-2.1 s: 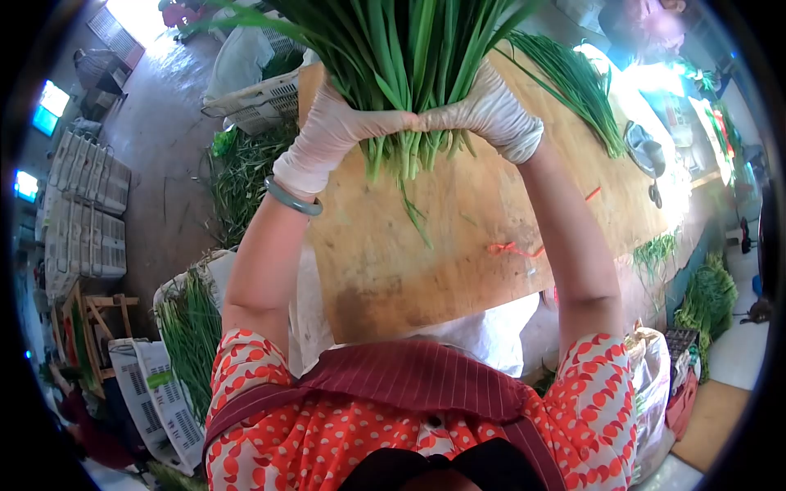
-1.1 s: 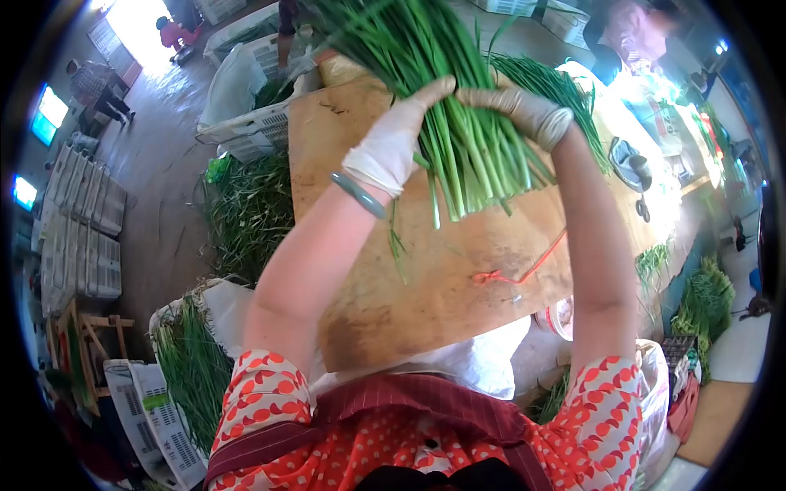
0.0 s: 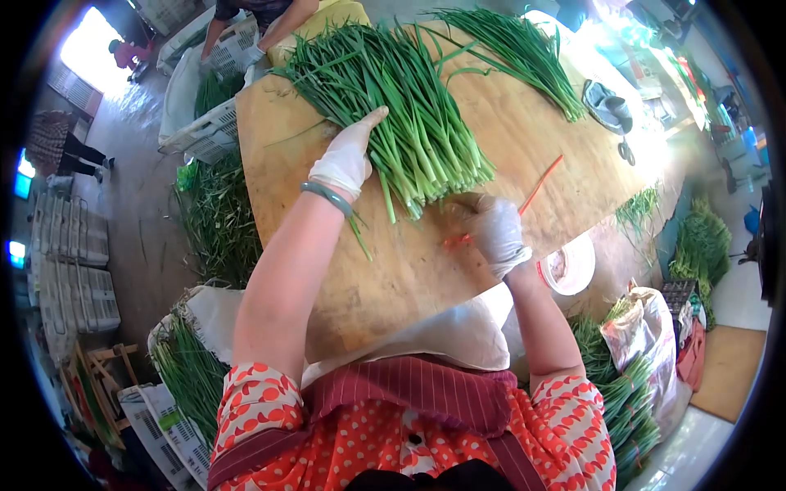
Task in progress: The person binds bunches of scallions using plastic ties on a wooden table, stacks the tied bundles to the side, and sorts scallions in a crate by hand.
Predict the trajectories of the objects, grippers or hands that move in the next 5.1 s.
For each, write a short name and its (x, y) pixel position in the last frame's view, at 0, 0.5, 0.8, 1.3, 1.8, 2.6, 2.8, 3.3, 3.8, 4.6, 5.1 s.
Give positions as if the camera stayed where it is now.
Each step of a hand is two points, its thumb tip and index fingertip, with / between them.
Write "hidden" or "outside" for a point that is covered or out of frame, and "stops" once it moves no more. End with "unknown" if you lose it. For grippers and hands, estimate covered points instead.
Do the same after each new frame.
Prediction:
large bunch of scallions: (399, 108) (401, 106) (393, 104) (374, 94) (351, 122) (503, 160) (495, 167) (499, 169) (480, 143) stops
red plastic tie: (528, 203) (528, 203) (528, 203) (528, 203) (528, 203) (528, 203) (528, 203) (528, 203) (528, 203) (446, 204) (456, 203)
left hand: (385, 110)/(383, 112) (388, 112)/(387, 113) (385, 115)/(392, 114) (369, 100)/(386, 104) (341, 123)/(363, 127) (545, 193)/(532, 175) (519, 197)/(518, 189) (506, 189)/(497, 178) (484, 172)/(462, 175) (412, 277)/(415, 236) (456, 239)/(457, 215)
right hand: (451, 210)/(451, 207) (443, 203)/(447, 201) (440, 212)/(449, 210) (441, 78)/(451, 91) (379, 112)/(367, 131) (551, 188)/(532, 155) (530, 187)/(530, 173) (532, 178)/(534, 171) (545, 179)/(567, 155) (457, 223)/(457, 219) (462, 223)/(461, 218)

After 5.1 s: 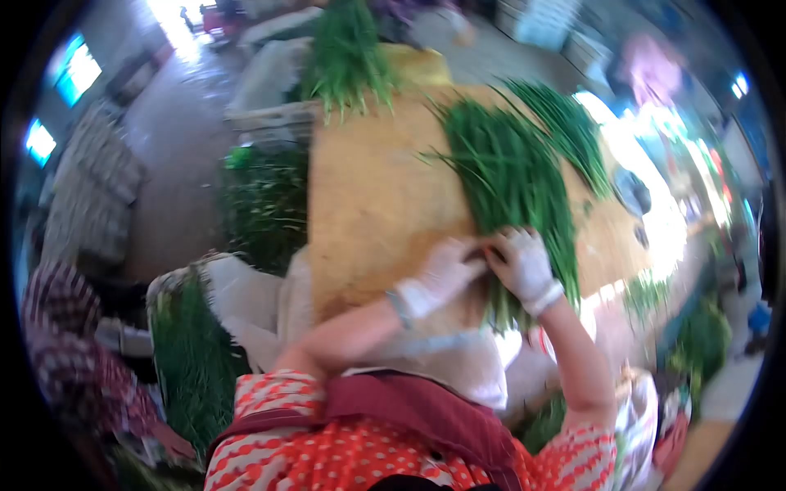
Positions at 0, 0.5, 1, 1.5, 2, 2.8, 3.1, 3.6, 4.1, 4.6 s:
red plastic tie: (484, 249) (487, 244) (489, 239) (496, 222) (478, 227) (479, 228) (479, 228) (473, 230) (477, 227) (572, 234)
left hand: (484, 263)/(488, 245) (490, 251)/(487, 244) (495, 242)/(490, 237) (490, 237)/(489, 239) (489, 235)/(489, 238) (486, 238)/(488, 237) (487, 237)/(490, 234) (487, 236)/(488, 235) (481, 234)/(484, 234) (486, 226)/(486, 227)
right hand: (492, 250)/(491, 246) (495, 238)/(496, 235) (500, 238)/(499, 227) (579, 236)/(596, 204) (581, 251)/(581, 248) (585, 247)/(581, 246) (572, 250)/(569, 247) (566, 254)/(567, 254) (573, 248)/(569, 251) (554, 247)/(552, 240)

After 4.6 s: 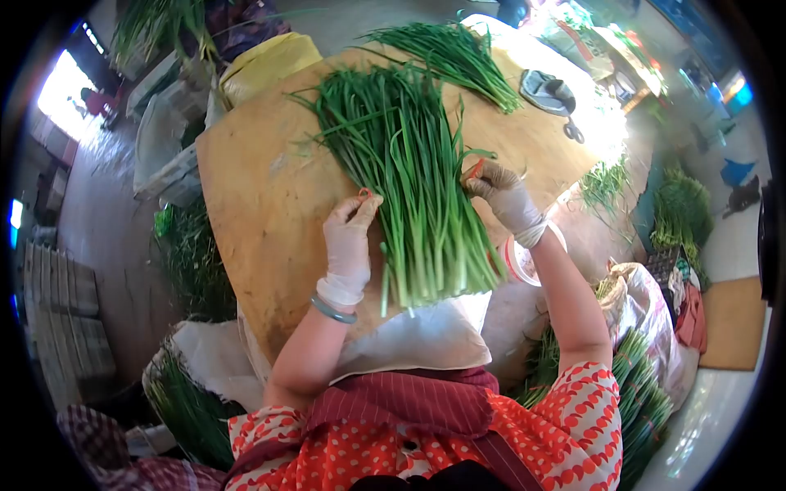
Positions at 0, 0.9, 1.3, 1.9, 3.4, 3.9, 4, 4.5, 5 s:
large bunch of scallions: (408, 178) (303, 235) (287, 224) (285, 233) (274, 243) (268, 231) (269, 227) (277, 232) (317, 218)
red plastic tie: (473, 172) (271, 286) (251, 269) (262, 267) (268, 265) (289, 269) (293, 270) (320, 274) (376, 258)
left hand: (374, 202)/(375, 203) (264, 261)/(278, 263) (264, 262)/(261, 267) (268, 267)/(267, 271) (264, 262)/(273, 263) (266, 271)/(270, 272) (270, 273)/(273, 276) (304, 295)/(301, 289) (311, 298)/(343, 289)
right hand: (466, 189)/(461, 182) (300, 299)/(292, 294) (263, 274)/(246, 276) (279, 270)/(274, 267) (269, 264)/(270, 265) (281, 272)/(280, 274) (290, 272)/(291, 273) (320, 270)/(322, 274) (382, 262)/(374, 255)

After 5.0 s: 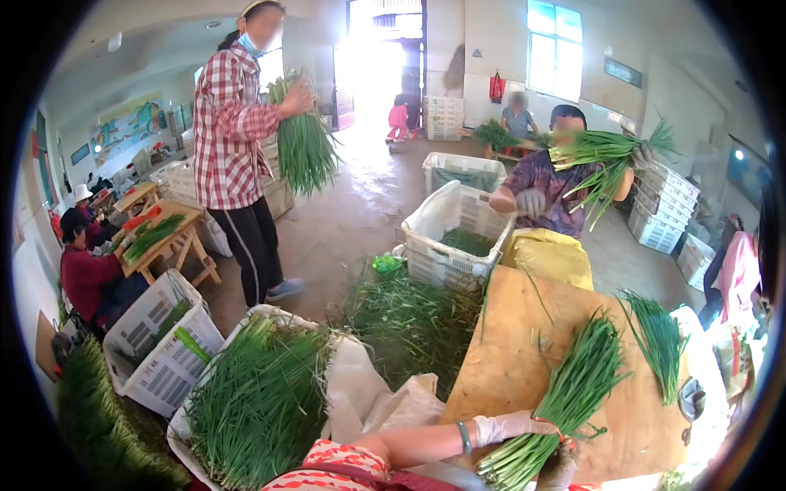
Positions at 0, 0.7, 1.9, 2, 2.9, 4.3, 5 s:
large bunch of scallions: (571, 395) (492, 398) (486, 388) (486, 391) (481, 386) (474, 385) (472, 386)
red plastic tie: (564, 438) (531, 409) (532, 403) (524, 410) (529, 388) (526, 369) (530, 393)
left hand: (553, 429)/(560, 438) (526, 442)/(532, 442) (512, 420)/(540, 376) (511, 423)/(532, 383) (523, 400)/(524, 368) (527, 371)/(525, 370) (524, 376)/(522, 360)
right hand: (567, 442)/(562, 436) (543, 389)/(545, 393) (525, 419)/(527, 417) (524, 409)/(525, 410) (539, 369)/(539, 367) (527, 381)/(531, 383) (530, 383)/(532, 387)

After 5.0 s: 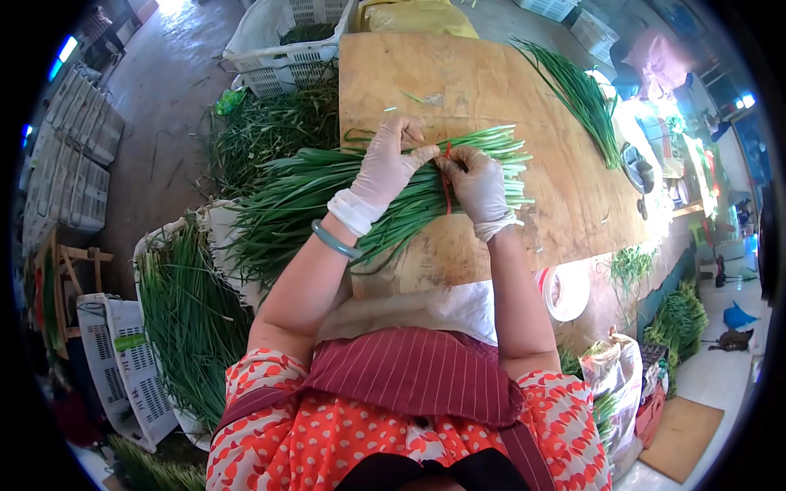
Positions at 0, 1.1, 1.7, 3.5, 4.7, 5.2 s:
large bunch of scallions: (362, 190) (360, 196) (374, 198) (494, 105) (364, 194) (358, 192)
red plastic tie: (447, 172) (455, 139) (439, 213) (535, 203) (438, 180) (435, 165)
left hand: (429, 150)/(416, 131) (480, 215)/(467, 153) (422, 235)/(448, 230) (418, 87)/(436, 21) (417, 209)/(429, 140) (414, 195)/(421, 136)
right hand: (441, 158)/(447, 162) (461, 130)/(467, 130) (451, 194)/(454, 211) (501, 80)/(490, 37) (450, 142)/(450, 129) (440, 187)/(433, 182)

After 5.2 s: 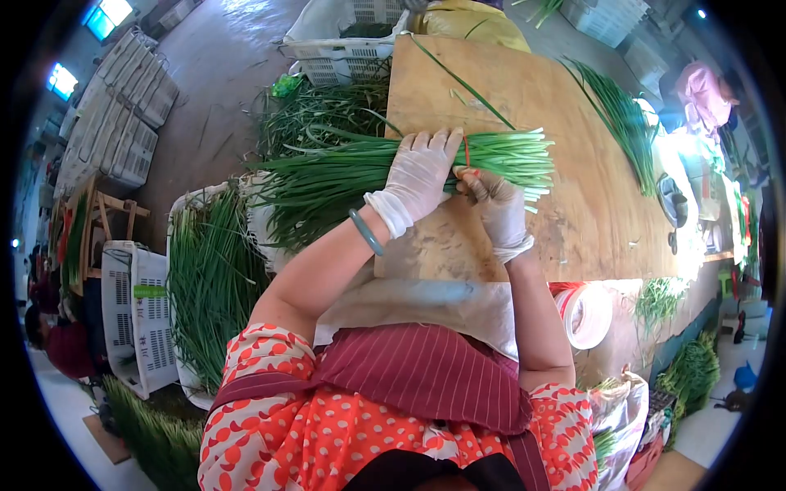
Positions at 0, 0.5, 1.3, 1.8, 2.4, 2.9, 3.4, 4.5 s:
large bunch of scallions: (393, 174) (411, 158) (447, 162) (484, 215) (612, 346) (594, 476) outside outside
red plastic tie: (467, 157) (483, 169) (490, 164) (522, 207) (663, 393) outside outside hidden
left hand: (446, 186)/(457, 130) (468, 183)/(478, 124) (478, 173)/(474, 125) (499, 238)/(519, 194) (535, 320)/(540, 302) (591, 292)/(593, 276) (604, 263)/(608, 255) (572, 237)/(577, 226)
right hand: (470, 178)/(463, 173) (484, 190)/(480, 193) (526, 227)/(517, 220) (533, 222)/(512, 207) (655, 415)/(658, 385) outside outside outside

